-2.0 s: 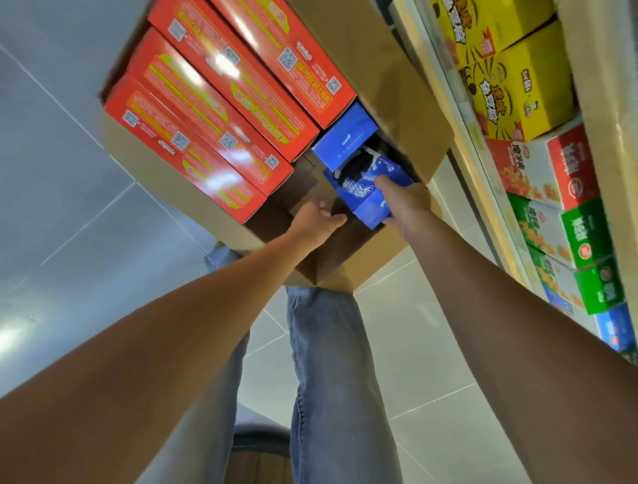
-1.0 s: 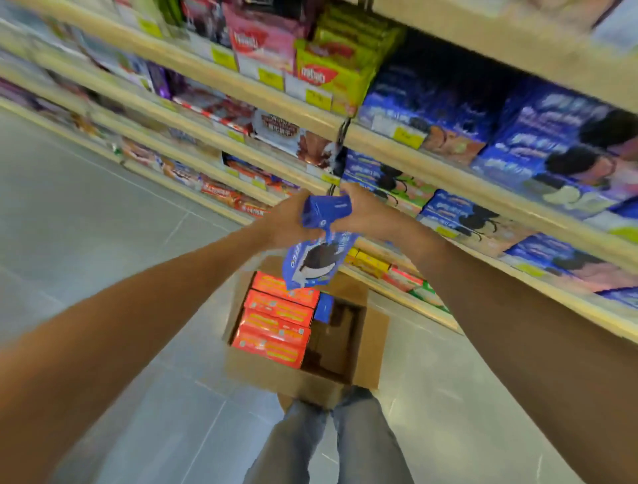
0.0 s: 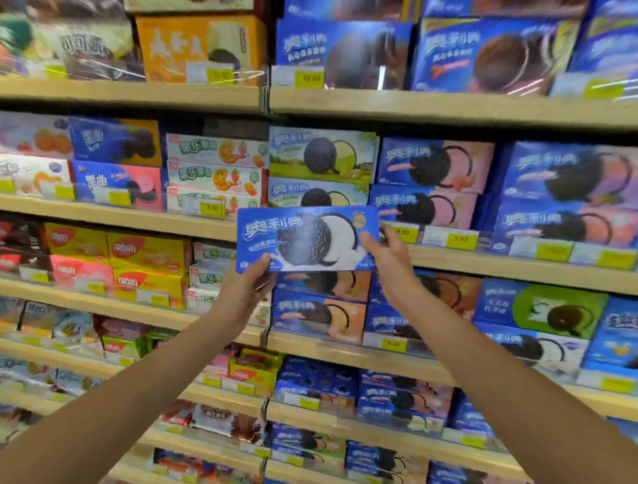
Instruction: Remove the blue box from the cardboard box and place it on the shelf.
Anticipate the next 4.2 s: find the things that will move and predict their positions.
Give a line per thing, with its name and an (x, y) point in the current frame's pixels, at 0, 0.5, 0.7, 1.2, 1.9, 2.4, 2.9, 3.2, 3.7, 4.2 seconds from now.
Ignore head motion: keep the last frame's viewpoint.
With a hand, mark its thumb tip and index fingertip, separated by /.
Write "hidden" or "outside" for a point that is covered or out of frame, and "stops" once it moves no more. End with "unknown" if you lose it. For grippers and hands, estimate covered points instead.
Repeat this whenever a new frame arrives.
blue Oreo box: (307, 239) (416, 174) (424, 185) (433, 197) (426, 207) stops
left hand: (267, 258)/(271, 254) (373, 190)/(360, 167) (383, 199)/(368, 184) (391, 204)/(382, 191) (399, 209)/(391, 206) (339, 242)/(337, 234) (270, 425)/(270, 427) outside outside outside
right hand: (359, 233)/(364, 225) (458, 181)/(465, 174) (478, 187)/(490, 171) (483, 198)/(505, 183) (437, 217)/(439, 202) (388, 240)/(380, 235) (302, 420)/(293, 426) outside outside outside

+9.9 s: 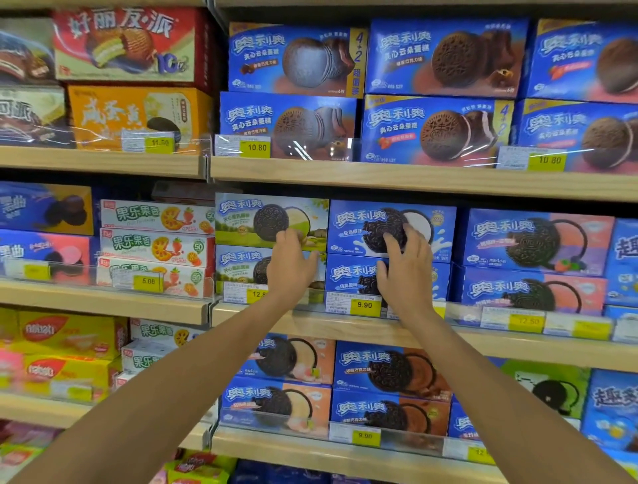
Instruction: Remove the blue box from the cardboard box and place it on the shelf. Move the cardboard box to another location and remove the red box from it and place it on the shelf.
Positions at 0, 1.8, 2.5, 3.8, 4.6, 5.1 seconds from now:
left hand: (316, 247)/(302, 236) outside outside outside unknown
right hand: (383, 265)/(390, 240) outside outside outside outside outside

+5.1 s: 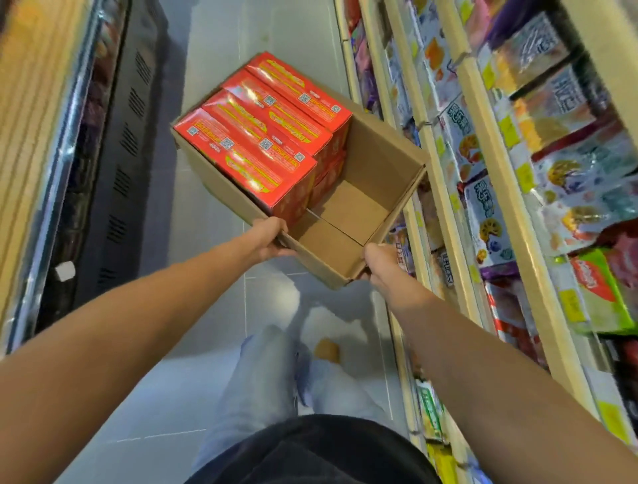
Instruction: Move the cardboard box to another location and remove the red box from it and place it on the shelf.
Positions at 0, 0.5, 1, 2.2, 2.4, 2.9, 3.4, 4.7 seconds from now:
open cardboard box: (302, 168) (286, 67) outside (288, 7) (294, 30) (303, 49) (311, 57) (310, 33)
left hand: (283, 234)/(280, 226) (265, 101)/(264, 95) (256, 1)/(259, 2) (264, 5)/(267, 6) (273, 26)/(275, 32) (280, 46)/(281, 48) (285, 51)/(286, 52) outside
right hand: (364, 256)/(361, 248) (333, 122)/(332, 118) (312, 22)/(311, 17) (292, 18)/(294, 19) (298, 42)/(300, 42) (303, 63)/(309, 67) (299, 71)/(307, 76) (293, 15)/(294, 22)

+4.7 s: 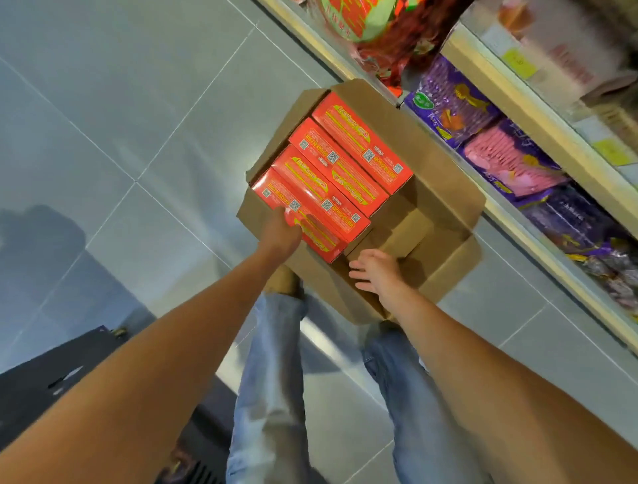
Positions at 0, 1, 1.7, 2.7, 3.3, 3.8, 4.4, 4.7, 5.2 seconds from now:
red Chocopai box: (299, 216) (303, 217) (428, 252) hidden hidden hidden hidden hidden hidden
left hand: (309, 211)/(308, 202) (270, 184)/(276, 186) (361, 180)/(364, 175) unknown
right hand: (360, 259)/(358, 252) (331, 238)/(333, 241) (584, 281)/(572, 284) unknown

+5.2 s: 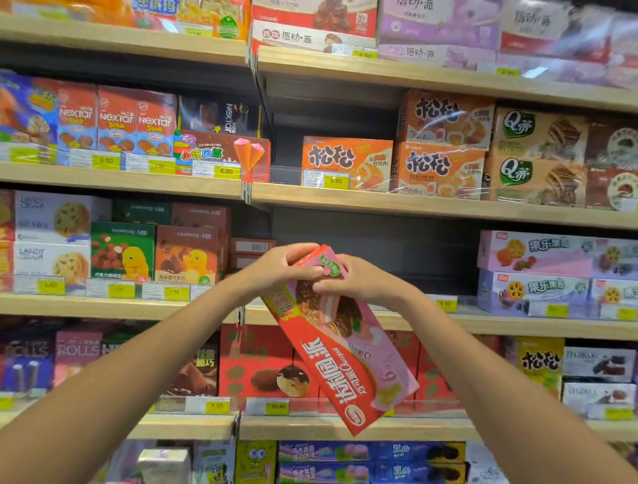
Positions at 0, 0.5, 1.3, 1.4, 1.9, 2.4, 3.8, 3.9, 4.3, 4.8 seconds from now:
red Chocopai box: (341, 337) (346, 291) (321, 314) (332, 300) (364, 262) (345, 271) (327, 264) (326, 264) (326, 264) hidden
left hand: (328, 271)/(326, 249) (315, 292)/(310, 298) (301, 307)/(281, 280) (291, 280)/(265, 252) (316, 282)/(307, 270) (305, 276)/(297, 276) (299, 259)/(292, 259) (298, 259)/(292, 258) (290, 338)/(285, 317) outside
right hand: (310, 284)/(309, 276) (375, 247)/(370, 264) (363, 291)/(373, 282) (378, 283)/(384, 281) (414, 251)/(422, 258) (378, 265)/(381, 264) (347, 259)/(346, 268) (338, 258)/(334, 261) (320, 330)/(319, 311) outside

